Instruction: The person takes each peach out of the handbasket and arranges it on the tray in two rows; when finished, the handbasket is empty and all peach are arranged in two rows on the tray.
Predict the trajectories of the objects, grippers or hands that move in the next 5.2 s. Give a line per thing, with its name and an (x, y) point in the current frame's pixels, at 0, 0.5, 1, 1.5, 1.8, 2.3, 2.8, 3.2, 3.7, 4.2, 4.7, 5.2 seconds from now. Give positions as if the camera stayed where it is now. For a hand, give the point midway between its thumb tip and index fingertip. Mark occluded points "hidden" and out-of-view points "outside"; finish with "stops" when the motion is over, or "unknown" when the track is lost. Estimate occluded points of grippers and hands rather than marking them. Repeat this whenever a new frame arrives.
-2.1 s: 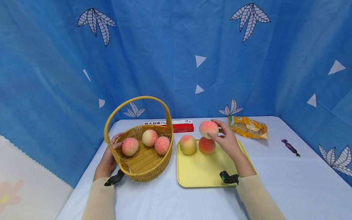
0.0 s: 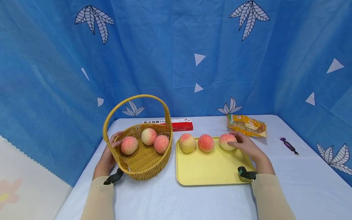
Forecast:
right hand: (229, 138) (230, 139) (229, 138) (229, 137) (230, 133) (222, 120) (202, 123) (187, 130) (171, 136) (163, 138) (158, 140) (156, 144)

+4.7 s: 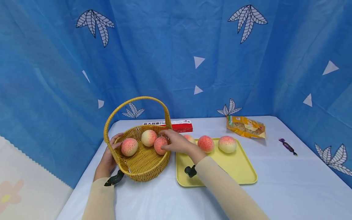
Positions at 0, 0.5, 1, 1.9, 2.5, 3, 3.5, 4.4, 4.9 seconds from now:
speckled pink peach: (161, 145) (161, 146) (160, 148) (156, 145) (158, 140) (166, 140) (174, 146) (187, 158) (189, 162)
right hand: (159, 141) (157, 145) (157, 147) (155, 140) (159, 135) (166, 136) (174, 143) (183, 158) (183, 160)

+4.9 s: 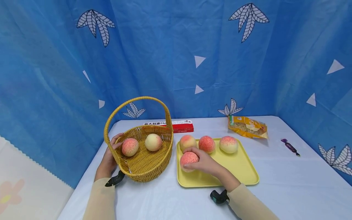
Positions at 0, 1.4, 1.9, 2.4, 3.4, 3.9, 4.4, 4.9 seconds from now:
right hand: (183, 160) (184, 162) (183, 159) (175, 150) (152, 139) (149, 141) stops

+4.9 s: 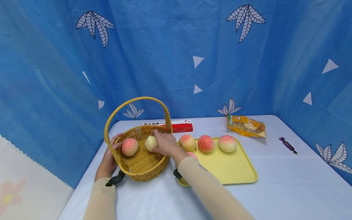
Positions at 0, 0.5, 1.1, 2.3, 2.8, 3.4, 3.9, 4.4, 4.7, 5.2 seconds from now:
pale yellow peach with pink blush: (152, 143) (152, 143) (152, 142) (167, 139) (181, 142) (194, 145) (203, 147) (209, 148) (211, 151) (211, 158)
right hand: (150, 143) (149, 142) (148, 141) (164, 139) (178, 143) (192, 144) (203, 147) (209, 147) (210, 150) (207, 157)

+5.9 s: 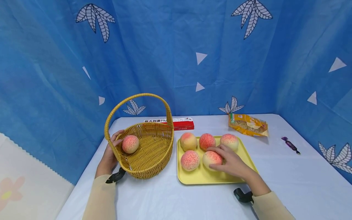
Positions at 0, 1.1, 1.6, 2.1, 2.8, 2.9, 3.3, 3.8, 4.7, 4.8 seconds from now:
right hand: (207, 160) (211, 160) (209, 160) (208, 161) (209, 158) (210, 158) (209, 152) (200, 141) (168, 139) (165, 140)

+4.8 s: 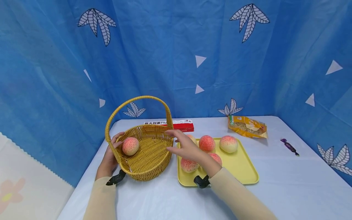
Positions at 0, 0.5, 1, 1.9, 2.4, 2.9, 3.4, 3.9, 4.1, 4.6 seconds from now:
right hand: (165, 141) (147, 142) (135, 142) (125, 146) (126, 146) (128, 148) (129, 147) (128, 152) (127, 152) (129, 150)

